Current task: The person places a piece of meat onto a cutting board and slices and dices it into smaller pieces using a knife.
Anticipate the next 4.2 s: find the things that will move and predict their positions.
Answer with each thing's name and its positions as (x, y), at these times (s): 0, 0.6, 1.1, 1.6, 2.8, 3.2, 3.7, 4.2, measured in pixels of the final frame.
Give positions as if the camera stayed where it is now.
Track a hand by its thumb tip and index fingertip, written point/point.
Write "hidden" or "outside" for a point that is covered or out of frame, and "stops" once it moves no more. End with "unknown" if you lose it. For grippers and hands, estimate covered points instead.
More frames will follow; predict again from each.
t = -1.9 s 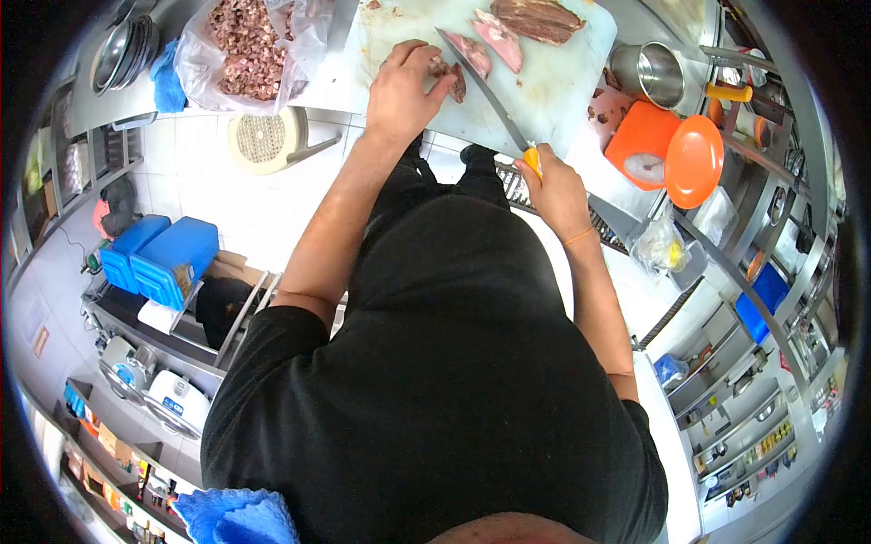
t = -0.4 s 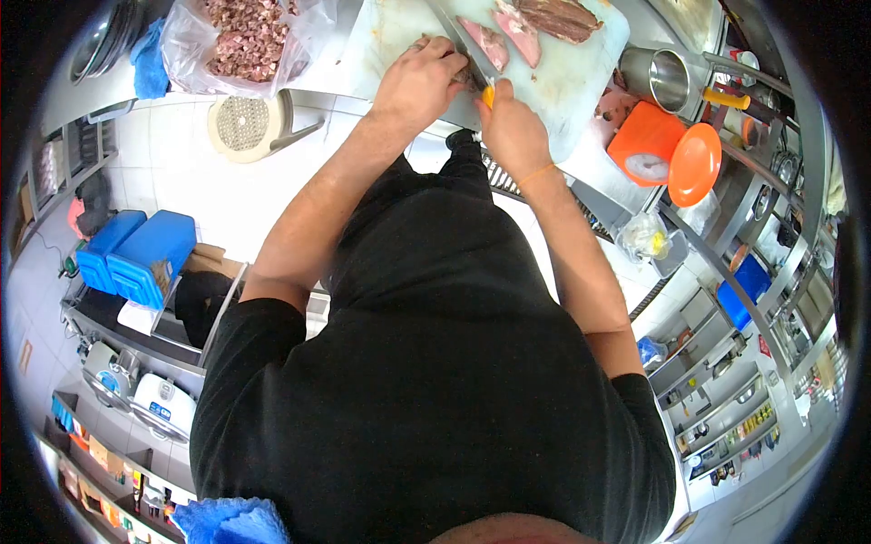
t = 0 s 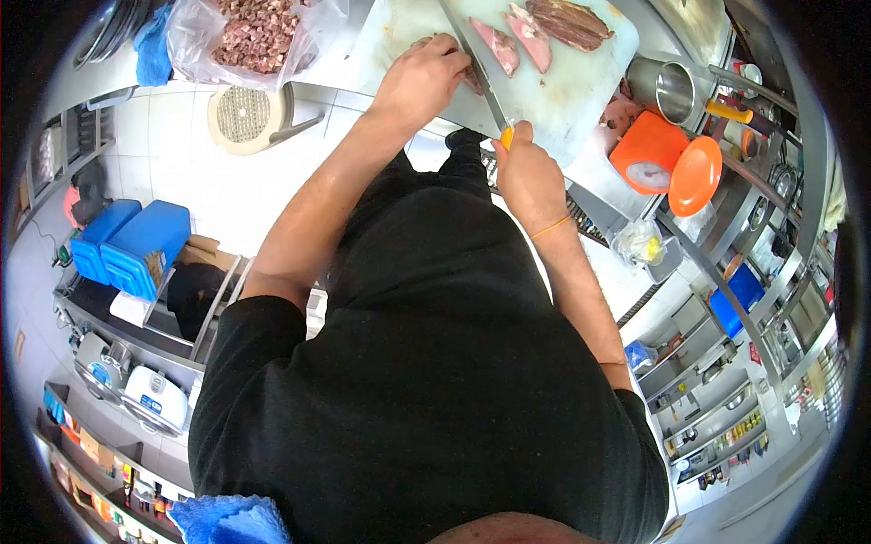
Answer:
long knife with yellow handle: (483, 84) (477, 64) (468, 74) (461, 60) (488, 112) (494, 107) (485, 109) (465, 74)
brown piece of cooked meat: (468, 76) (457, 64) (461, 65) (459, 53) (464, 68) (461, 67) (464, 71) (468, 65)
left hand: (458, 72)/(466, 61) (435, 67)/(438, 52) (442, 49)/(443, 37) (439, 48)/(442, 37) (443, 50)/(443, 39) (436, 50)/(436, 39) stops
right hand: (495, 146)/(520, 140) (493, 119)/(516, 113) (486, 134)/(507, 128) (481, 122)/(501, 115) (502, 171)/(525, 166) (512, 176)/(537, 171) (505, 168)/(525, 165) (488, 140)/(509, 133)

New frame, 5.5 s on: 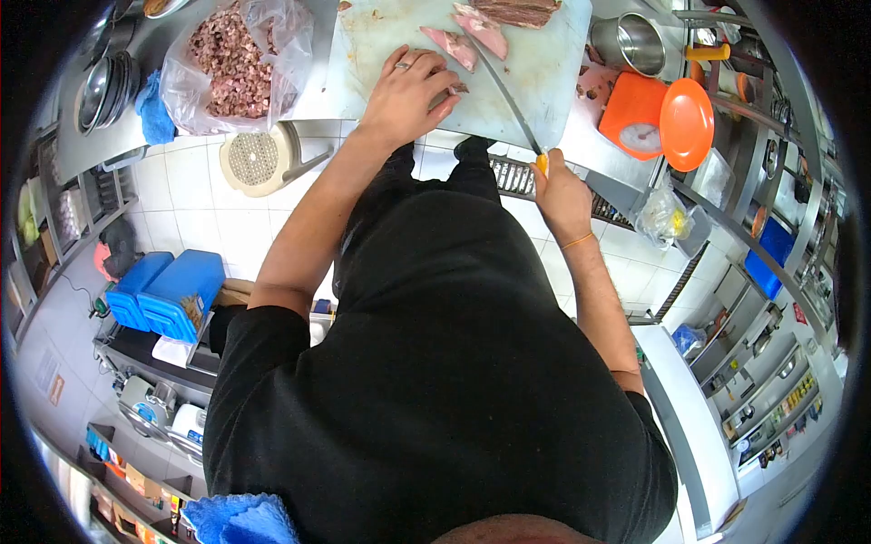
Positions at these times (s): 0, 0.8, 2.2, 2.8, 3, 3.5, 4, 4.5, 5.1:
long knife with yellow handle: (513, 109) (491, 85) (446, 39) (444, 47) (444, 42) (456, 70) (440, 51) (493, 111) (536, 131)
left hand: (451, 98)/(457, 81) (443, 56)/(443, 44) (427, 47)/(427, 38) (427, 49)/(428, 42) (427, 50)/(427, 43) (424, 50)/(424, 41) (425, 49)/(424, 41) (428, 49)/(427, 41) (426, 77)/(460, 41)
right hand: (532, 167)/(551, 163) (525, 139)/(542, 132) (468, 74)/(488, 65) (469, 95)/(490, 87) (471, 88)/(493, 79) (485, 120)/(506, 110) (468, 95)/(486, 88) (529, 174)/(546, 166) (563, 201)/(581, 196)

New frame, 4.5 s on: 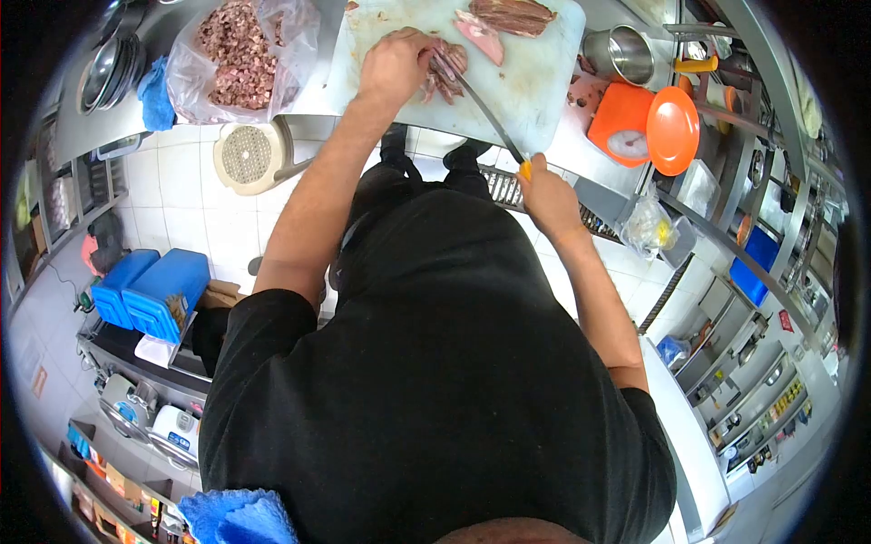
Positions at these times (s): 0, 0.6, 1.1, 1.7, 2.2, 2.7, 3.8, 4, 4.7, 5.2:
long knife with yellow handle: (487, 114) (527, 134) (521, 139) (499, 118) (500, 111) (494, 101) (459, 61) (452, 39) (441, 39) (451, 64)
brown piece of cooked meat: (438, 88) (439, 85) (437, 91) (443, 78) (451, 71) (449, 71) hidden hidden hidden hidden
left hand: (429, 51)/(429, 43) (425, 78)/(460, 45) (446, 96)/(470, 59) (460, 81)/(433, 41) (458, 75)/(451, 56) (456, 71)/(454, 57) (451, 69)/(449, 56) (452, 71)/(449, 56) (447, 69)/(443, 51) (430, 57)/(428, 49)
right hand: (520, 175)/(537, 168) (552, 201)/(570, 198) (540, 205)/(557, 203) (518, 177)/(537, 177) (519, 174)/(540, 174) (518, 158)/(542, 155) (476, 109)/(496, 105) (464, 81)/(487, 77) (456, 78)/(475, 71) (482, 122)/(502, 118)

